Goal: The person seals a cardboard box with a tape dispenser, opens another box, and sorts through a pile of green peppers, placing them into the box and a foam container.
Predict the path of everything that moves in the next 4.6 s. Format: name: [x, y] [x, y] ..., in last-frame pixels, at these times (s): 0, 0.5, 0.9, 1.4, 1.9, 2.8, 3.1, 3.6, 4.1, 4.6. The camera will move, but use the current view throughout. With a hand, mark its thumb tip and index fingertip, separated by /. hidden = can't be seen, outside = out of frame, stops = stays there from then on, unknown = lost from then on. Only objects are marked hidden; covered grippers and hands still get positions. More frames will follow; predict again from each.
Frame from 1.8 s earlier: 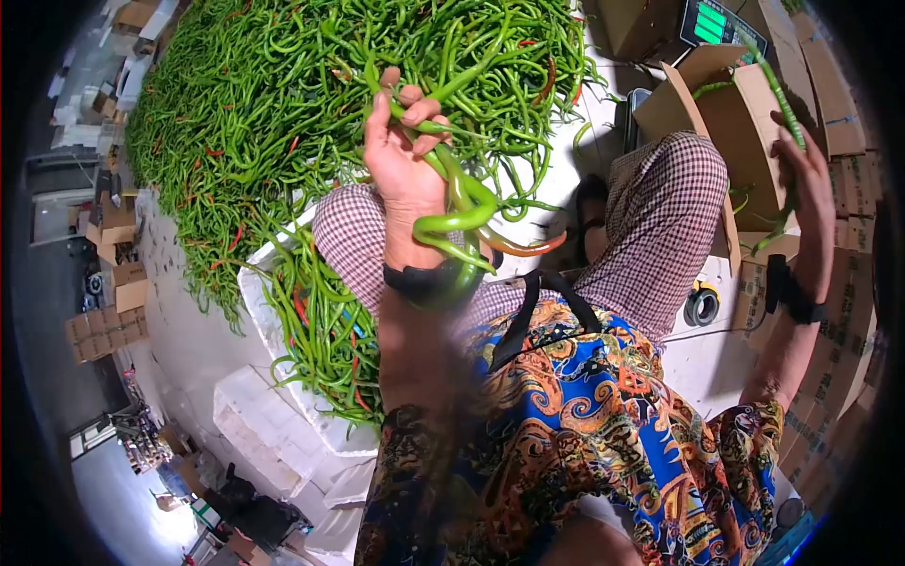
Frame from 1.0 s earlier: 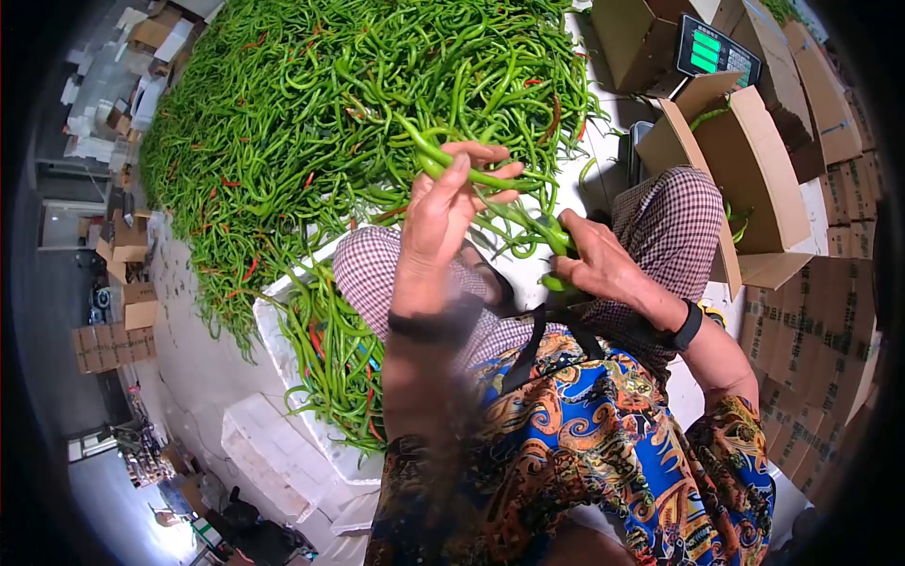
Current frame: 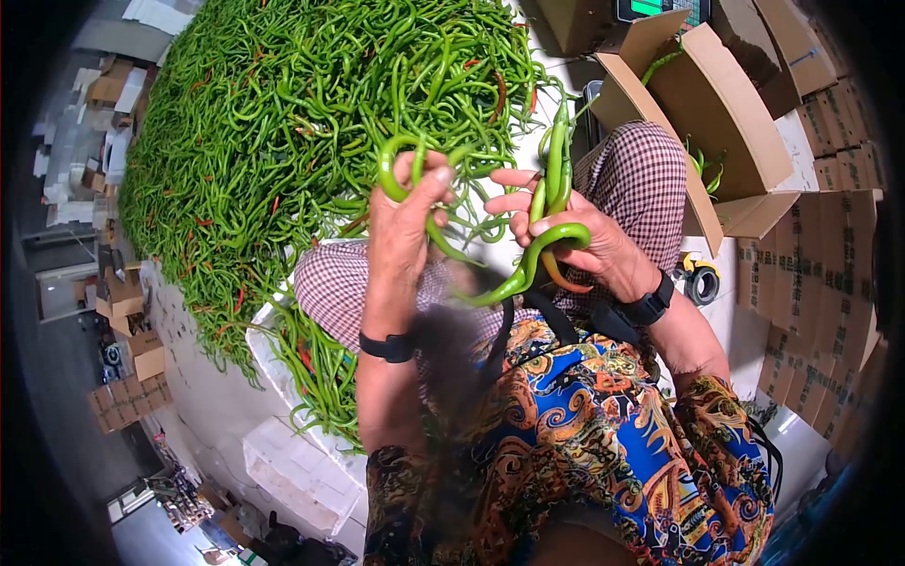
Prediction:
bunch of curly green peppers with a reddish one: [552, 219] [514, 220] [545, 247] [551, 262] [580, 201] [575, 228] [574, 213] [566, 225] [594, 236] [664, 267]
left hand: [444, 171]/[442, 164] [522, 222]/[509, 186] [446, 207]/[444, 179] [517, 232]/[519, 230] [500, 234]/[495, 192] [575, 208]/[564, 186] [532, 167]/[521, 147] [495, 163]/[495, 141] [518, 184]/[546, 173] [498, 178]/[532, 172]
right hand: [541, 226]/[499, 184] [509, 238]/[502, 174] [550, 265]/[506, 181] [550, 279]/[502, 219] [578, 169]/[557, 142] [589, 167]/[543, 178] [572, 199]/[556, 175] [556, 219]/[544, 189] [589, 244]/[579, 229] [678, 297]/[680, 269]

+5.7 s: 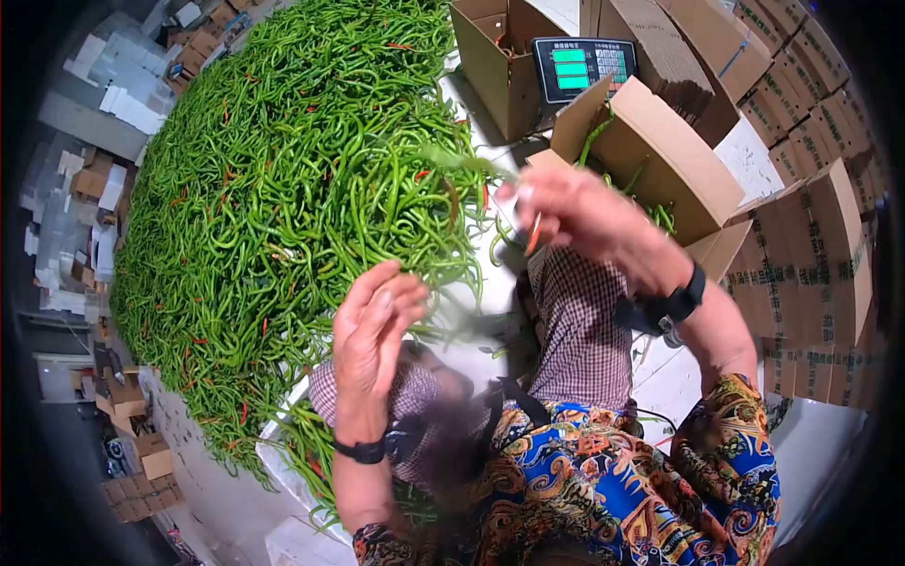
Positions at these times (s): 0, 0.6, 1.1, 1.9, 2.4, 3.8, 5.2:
bunch of long green peppers: hidden hidden [370, 242] [366, 250] [315, 255] [348, 378] [324, 391]
left hand: [385, 295]/[390, 265] [327, 319]/[329, 311] [362, 273]/[341, 277] [378, 252]/[359, 268] [315, 250]/[318, 227] [349, 402]/[350, 346] [319, 417]/[316, 350]
right hand: [516, 193]/[500, 200] [441, 182]/[440, 190] [408, 245]/[414, 243] [384, 275]/[388, 253] [345, 304]/[328, 267] [317, 426]/[297, 381] [579, 247]/[547, 240]

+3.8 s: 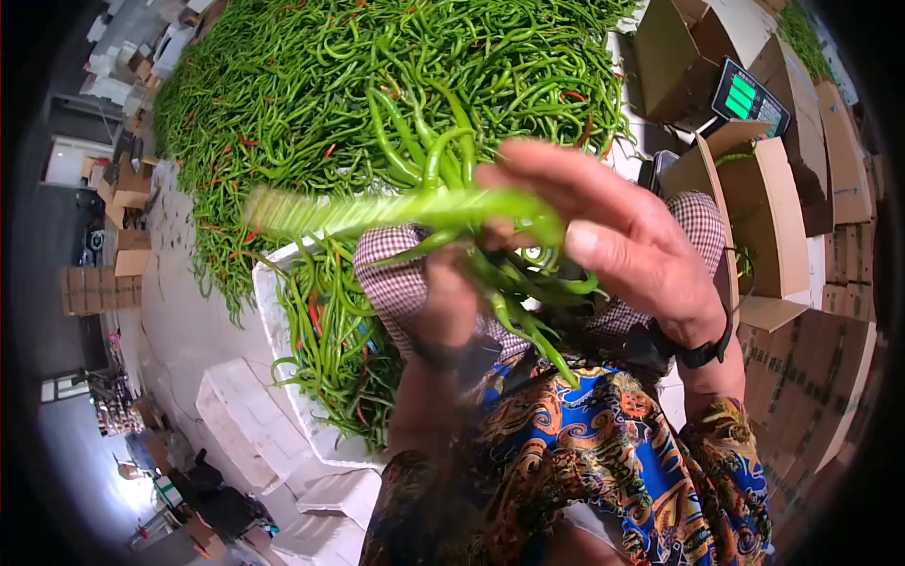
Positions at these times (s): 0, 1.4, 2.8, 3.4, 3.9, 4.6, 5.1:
bunch of long green peppers: [460, 219] [441, 215] [498, 200] [479, 194] [478, 216] [500, 215] [513, 215]
left hand: [463, 241]/[484, 187] [433, 238]/[469, 162] [501, 212]/[523, 168] [471, 223]/[502, 180] [474, 211]/[501, 170] [492, 222]/[520, 175] [511, 230]/[541, 186]
right hand: [585, 205]/[530, 152] [742, 220]/[716, 201] [545, 268]/[551, 252] [570, 198]/[523, 175] [567, 295]/[568, 278] [633, 279]/[628, 265] [618, 282]/[618, 265]

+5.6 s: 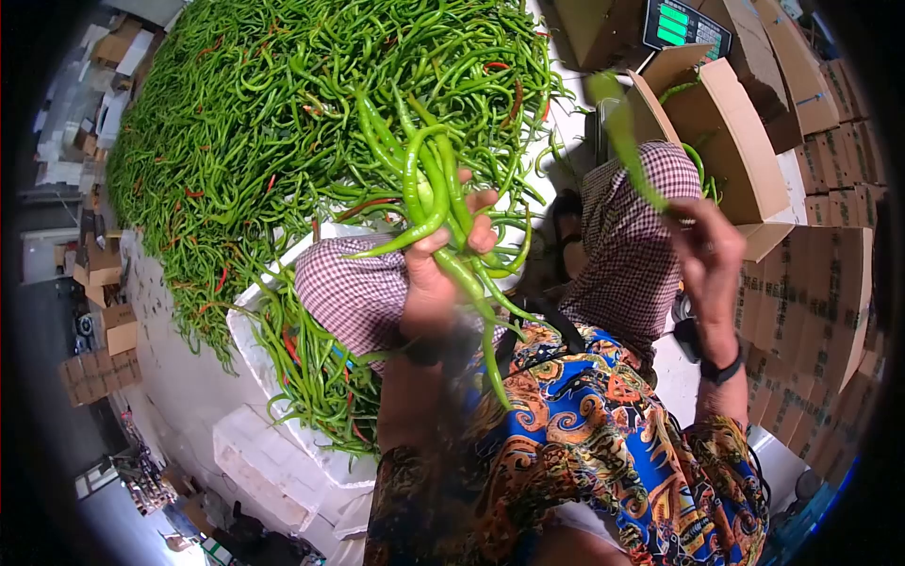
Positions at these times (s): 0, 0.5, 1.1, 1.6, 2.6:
bunch of long green peppers: [441, 212] [476, 220] [441, 214] [473, 208] [403, 206]
long arched green pepper: hidden hidden [570, 78] [513, 126] [737, 100]
left hand: [440, 234]/[466, 170] [500, 256]/[503, 185] [438, 230]/[463, 171] [481, 243]/[498, 210] [399, 221]/[417, 174]
right hand: [674, 225]/[675, 206] [552, 234]/[544, 228] [602, 117]/[597, 120] [500, 189]/[497, 192] [743, 123]/[717, 99]

